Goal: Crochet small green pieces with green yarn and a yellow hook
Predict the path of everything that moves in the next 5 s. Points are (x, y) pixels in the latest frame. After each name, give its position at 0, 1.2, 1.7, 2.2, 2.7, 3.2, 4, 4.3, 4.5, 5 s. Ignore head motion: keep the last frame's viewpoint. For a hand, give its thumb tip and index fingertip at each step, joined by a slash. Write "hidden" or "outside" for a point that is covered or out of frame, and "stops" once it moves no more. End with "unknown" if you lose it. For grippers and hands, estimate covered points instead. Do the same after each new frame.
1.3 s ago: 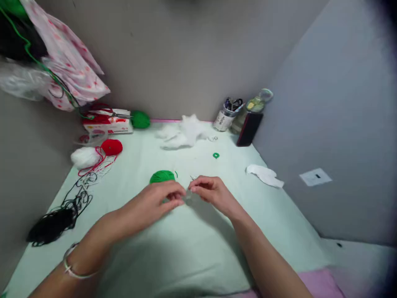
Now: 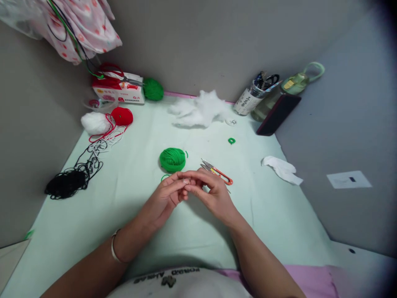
left hand: (190, 180)/(190, 179) (191, 183)/(193, 184) (191, 185)/(190, 187) (189, 184)/(188, 188) (191, 186)/(191, 189) (190, 186)/(189, 190) (187, 178)/(183, 185) (187, 178)/(186, 184) stops
right hand: (185, 186)/(180, 176) (183, 189)/(179, 182) (182, 189)/(179, 184) (183, 188)/(178, 186) (181, 192)/(179, 186) (183, 192)/(182, 187) (183, 183)/(180, 177) (186, 181)/(183, 177) (188, 181)/(184, 176) (186, 184)/(180, 177)

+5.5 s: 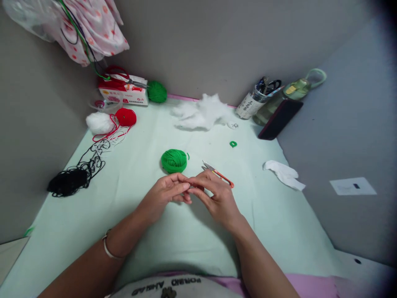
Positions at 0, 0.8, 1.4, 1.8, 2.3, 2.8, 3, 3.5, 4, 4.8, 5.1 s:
right hand: (191, 190)/(183, 178) (192, 191)/(183, 179) (191, 190)/(184, 182) (189, 188)/(184, 183) (188, 186)/(184, 182) (187, 187)/(184, 184) (187, 187)/(184, 184) (189, 183)/(187, 179) (206, 173)/(204, 174) (199, 184)/(200, 179) (194, 184)/(194, 187)

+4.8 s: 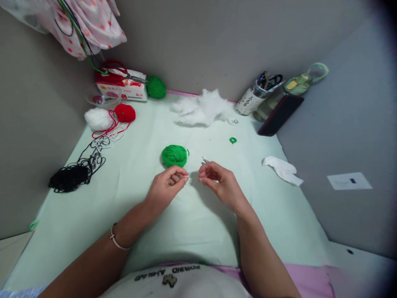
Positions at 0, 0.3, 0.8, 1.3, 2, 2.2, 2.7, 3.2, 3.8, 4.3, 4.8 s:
orange-handled thread snips: (207, 161) (207, 161) (207, 161) (207, 161) (207, 161) (207, 161) (207, 161) (207, 161) (207, 161) (207, 161) (213, 166)
small metal keyring clasp: (189, 178) (192, 180) (190, 182) (189, 183) (190, 183) (189, 184) (189, 184) (189, 183) (188, 180) (190, 178) (185, 169)
left hand: (188, 178)/(187, 177) (195, 185)/(192, 182) (192, 179)/(189, 175) (193, 179)/(189, 177) (192, 181)/(191, 184) (192, 182)/(191, 185) (194, 182)/(190, 186) (194, 182)/(188, 184) (192, 177)/(186, 180) (191, 176)/(187, 180) (185, 168)/(183, 174)
right hand: (199, 179)/(200, 175) (194, 179)/(194, 183) (189, 187)/(186, 173) (188, 186)/(184, 178) (190, 184)/(184, 176) (190, 185)/(184, 179) (189, 186)/(184, 181) (189, 185)/(184, 181) (189, 181)/(187, 179) (192, 176)/(191, 182) (217, 170)/(210, 165)

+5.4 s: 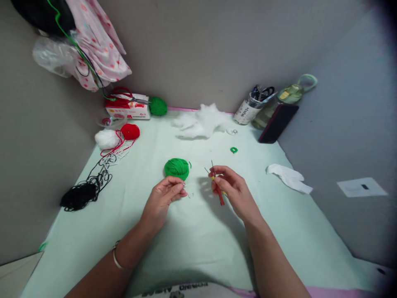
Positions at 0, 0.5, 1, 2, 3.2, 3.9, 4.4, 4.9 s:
orange-handled thread snips: (216, 184) (202, 198) (206, 196) (205, 195) (209, 193) stops
small metal keyring clasp: (188, 191) (183, 184) (188, 189) (190, 193) (193, 196) stops
left hand: (184, 183)/(181, 185) (181, 179)/(180, 183) (187, 185)/(183, 187) (189, 189)/(186, 190) (189, 196)/(193, 198) (189, 195)/(191, 201) (192, 197)/(192, 201) (194, 197)/(191, 198)
right hand: (214, 177)/(211, 173) (197, 184)/(187, 197) (200, 180)/(194, 192) (193, 191)/(191, 193) (196, 195)/(195, 193) (192, 193)/(193, 195) (193, 195)/(196, 195) (193, 190)/(191, 190)

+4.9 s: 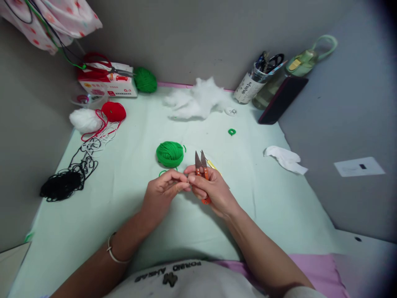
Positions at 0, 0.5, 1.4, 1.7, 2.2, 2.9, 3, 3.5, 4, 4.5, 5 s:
orange-handled thread snips: (203, 176) (206, 180) (198, 196) (198, 197) (198, 195) (192, 183) (192, 182) (204, 189) (197, 195) stops
small metal keyring clasp: (189, 181) (178, 172) (178, 174) stops
left hand: (189, 182)/(185, 183) (180, 172)/(177, 168) (179, 173)/(176, 174) (178, 174)/(176, 175) (179, 175)/(179, 178) (180, 177)/(178, 179) (180, 177)/(178, 180) (181, 173)/(176, 176) stops
right hand: (188, 176)/(185, 175) (206, 160)/(187, 171) (190, 177)/(184, 197) (190, 179)/(185, 197) (188, 181)/(185, 196) (185, 186)/(185, 194) (185, 185)/(186, 193) (198, 172)/(190, 186) (191, 181)/(183, 195) (188, 181)/(185, 196) (187, 183)/(185, 196)

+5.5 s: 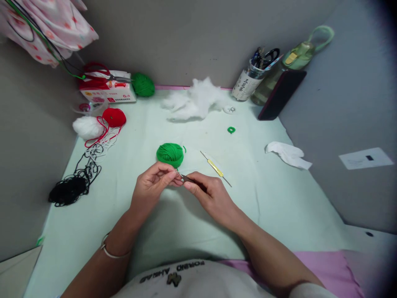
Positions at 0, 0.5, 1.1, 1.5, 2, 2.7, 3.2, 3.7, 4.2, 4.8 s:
orange-handled thread snips: (195, 182) (191, 187) (197, 197) (198, 197) (198, 198) (198, 201) (198, 200) (200, 193) (200, 187) (202, 185)
small metal keyring clasp: (178, 174) (179, 177) (180, 181) (179, 181) (181, 182) (181, 182) (182, 183) (182, 180) (184, 182) (187, 180)
left hand: (177, 172)/(175, 175) (176, 173)/(177, 174) (180, 176)/(182, 178) (179, 176)/(180, 178) (180, 177)/(182, 179) (181, 177)/(177, 180) (181, 177)/(178, 181) (182, 178)/(177, 176) (184, 178)/(183, 176) (183, 182)/(186, 184)
right hand: (184, 183)/(183, 191) (187, 184)/(185, 197) (185, 186)/(186, 200) (185, 185)/(186, 200) (185, 186)/(187, 202) (188, 188)/(185, 206) (188, 187)/(187, 205) (193, 178)/(190, 196) (185, 183)/(190, 187) (188, 179)/(192, 185)

